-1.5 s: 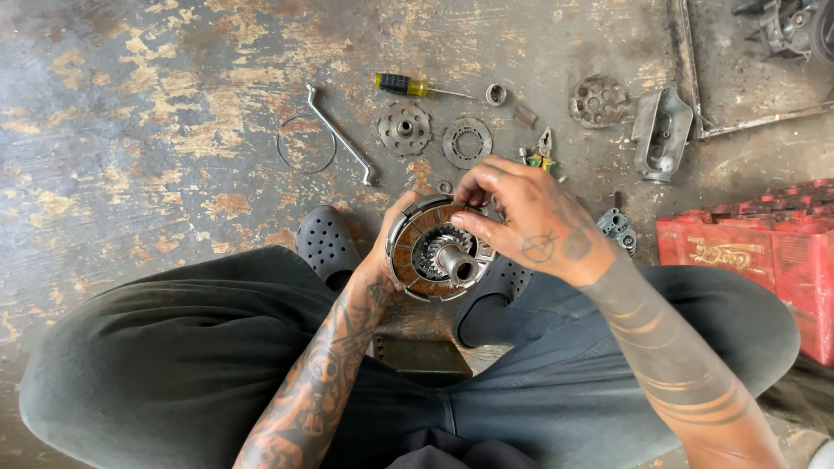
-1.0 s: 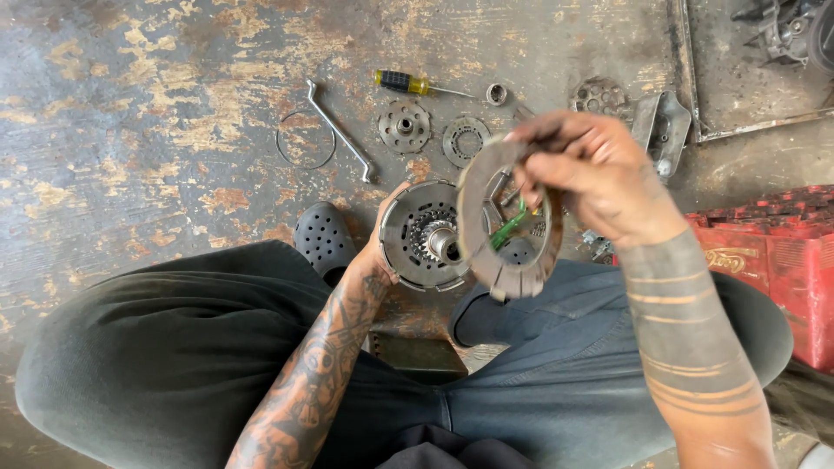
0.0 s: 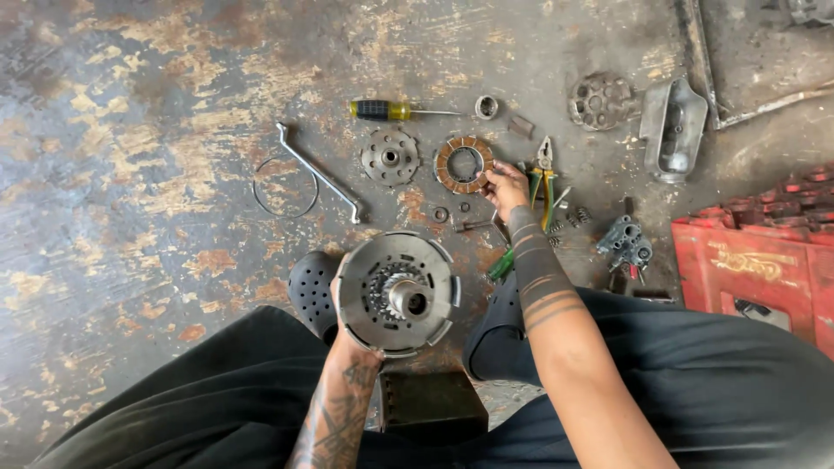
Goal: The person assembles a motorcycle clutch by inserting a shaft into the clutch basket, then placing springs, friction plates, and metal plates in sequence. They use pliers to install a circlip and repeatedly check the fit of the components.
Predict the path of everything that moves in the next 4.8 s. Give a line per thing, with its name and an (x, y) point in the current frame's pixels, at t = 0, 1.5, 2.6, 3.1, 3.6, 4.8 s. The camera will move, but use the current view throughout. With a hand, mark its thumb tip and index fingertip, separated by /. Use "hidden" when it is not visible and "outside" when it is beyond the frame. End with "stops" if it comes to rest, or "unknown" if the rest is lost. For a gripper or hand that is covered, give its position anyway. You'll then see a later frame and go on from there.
clutch basket with geared shaft: (396, 294) (450, 320) (453, 288) (452, 289) (467, 297) (441, 308)
slotted steel clutch plate: (396, 294) (451, 325) (454, 292) (453, 293) (467, 301) (434, 328)
left hand: (418, 229)/(415, 234) (459, 303)/(450, 284) (417, 341)/(411, 277) (416, 333)/(409, 277) (413, 327)/(407, 279) (463, 290)/(456, 259)
right hand: (489, 171)/(494, 163) (446, 331)/(463, 318) (452, 312)/(444, 287) (439, 309)/(440, 289) (443, 310)/(458, 301) (433, 323)/(426, 296)

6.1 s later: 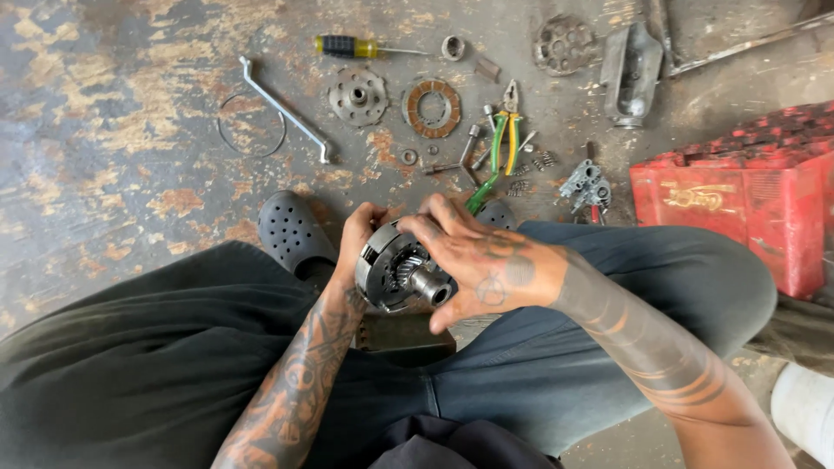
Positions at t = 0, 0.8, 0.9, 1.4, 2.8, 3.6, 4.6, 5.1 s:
clutch basket with geared shaft: (405, 266) (404, 257) (406, 257) (403, 262) (351, 200) (416, 199) (452, 272) (444, 249)
slotted steel clutch plate: (409, 270) (412, 260) (414, 259) (413, 265) (483, 94) (436, 99) stops
left hand: (398, 209)/(402, 218) (399, 218)/(392, 207) (399, 216)/(393, 207) (398, 216)/(394, 210) (350, 182)/(351, 187) (368, 167)/(388, 169) (401, 207)/(445, 203) (387, 198)/(437, 192)
right hand: (424, 341)/(412, 223) (462, 277)/(413, 233) (467, 260)/(415, 232) (425, 246)/(412, 230) (512, 78)/(515, 66) (456, 27)/(453, 10) (489, 259)/(490, 225) (479, 220)/(476, 193)

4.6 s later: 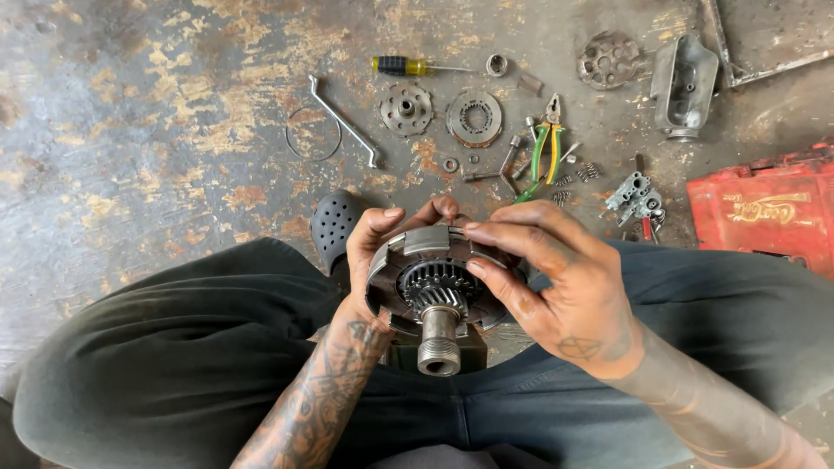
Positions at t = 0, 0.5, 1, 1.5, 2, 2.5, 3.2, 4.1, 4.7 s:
clutch basket with geared shaft: (439, 280) (440, 257) (466, 195) (458, 218) (443, 231) (442, 217) (421, 214) (442, 214) (449, 206)
left hand: (394, 212)/(440, 208) (388, 204)/(441, 200) (421, 226)/(419, 168) (399, 235)/(397, 156) (386, 223)/(399, 164) (393, 215)/(404, 153) (386, 245)/(382, 146) (420, 256)/(373, 150) (407, 224)/(387, 152)
right hand: (476, 266)/(472, 229) (471, 225)/(468, 198) (507, 158)/(517, 130) (518, 202)/(545, 172) (513, 231)/(537, 205) (478, 202)/(497, 167) (474, 239)/(474, 165) (483, 261)/(504, 168) (485, 234)/(497, 164)

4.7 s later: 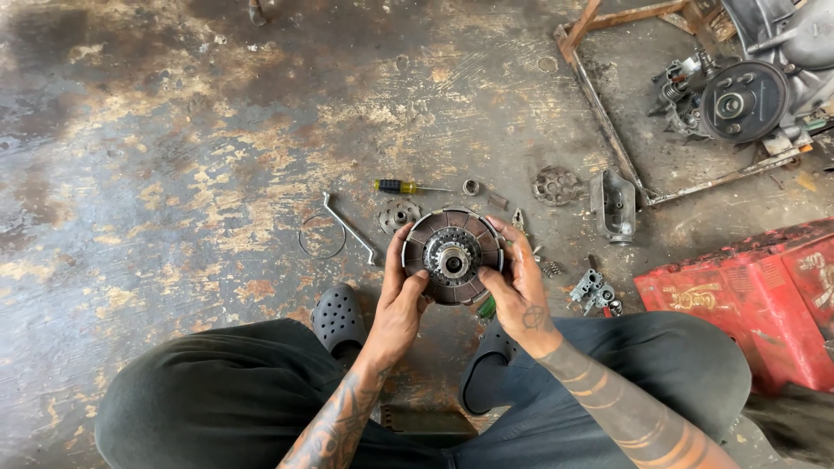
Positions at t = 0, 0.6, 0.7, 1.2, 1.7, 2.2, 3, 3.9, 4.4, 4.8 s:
clutch basket with geared shaft: (452, 257) (450, 263) (452, 264) (447, 273) (446, 273) (442, 270) (435, 261) (433, 252) stops
left hand: (421, 270)/(406, 221) (412, 265)/(411, 228) (414, 265)/(415, 229) (417, 276)/(411, 237) (412, 274)/(413, 236) (411, 271)/(410, 232) (400, 256)/(402, 222) (397, 256)/(396, 210) (398, 264)/(395, 210) (399, 265)/(394, 209)
right hand: (479, 278)/(485, 224) (481, 269)/(489, 228) (480, 271)/(488, 233) (479, 279)/(483, 237) (478, 277)/(482, 234) (475, 275)/(478, 233) (467, 260)/(471, 223) (469, 248)/(475, 214) stops

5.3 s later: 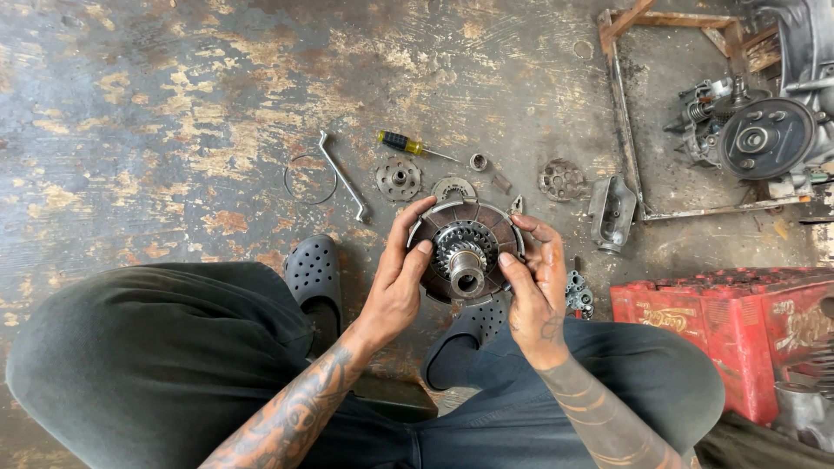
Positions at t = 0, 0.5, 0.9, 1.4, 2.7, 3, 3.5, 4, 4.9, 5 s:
clutch basket with geared shaft: (465, 250) (464, 252) (465, 253) (466, 254) (471, 257) (484, 250) (466, 263) (460, 272) (474, 272) (474, 275)
left hand: (427, 245)/(433, 200) (428, 243)/(435, 201) (428, 243)/(435, 201) (428, 243)/(436, 201) (434, 252)/(438, 200) (445, 272)/(449, 190) (389, 248)/(455, 215) (401, 254)/(459, 205) (421, 261)/(458, 216) (426, 269)/(459, 212)
right hand: (503, 257)/(516, 221) (504, 257)/(518, 221) (506, 258)/(519, 223) (505, 256)/(517, 228) (503, 252)/(518, 228) (517, 244)/(530, 217) (500, 276)/(528, 239) (486, 285)/(511, 243) (501, 265)/(516, 241) (503, 267)/(518, 242)

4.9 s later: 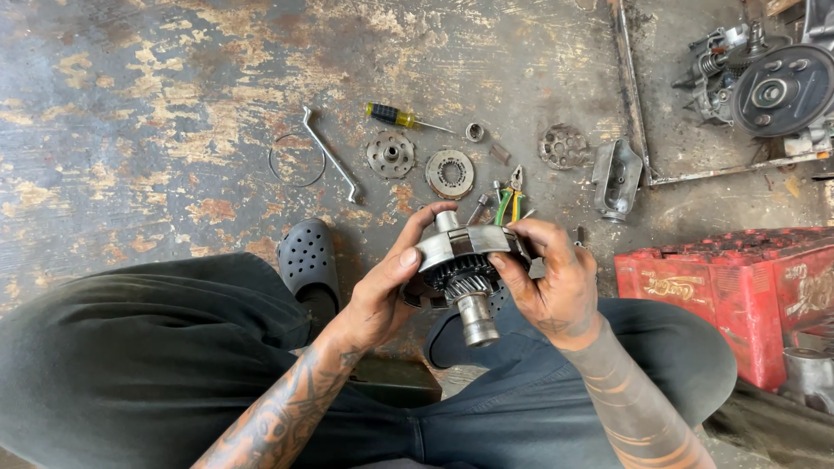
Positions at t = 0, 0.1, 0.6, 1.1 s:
clutch basket with geared shaft: (467, 262) (466, 266) (451, 260) (426, 242)
left hand: (409, 256)/(447, 201) (414, 265)/(448, 197) (385, 239)/(442, 194) (356, 213)/(407, 208)
right hand: (496, 253)/(511, 226) (498, 255)/(513, 227) (492, 257)/(503, 216) (481, 257)/(496, 214)

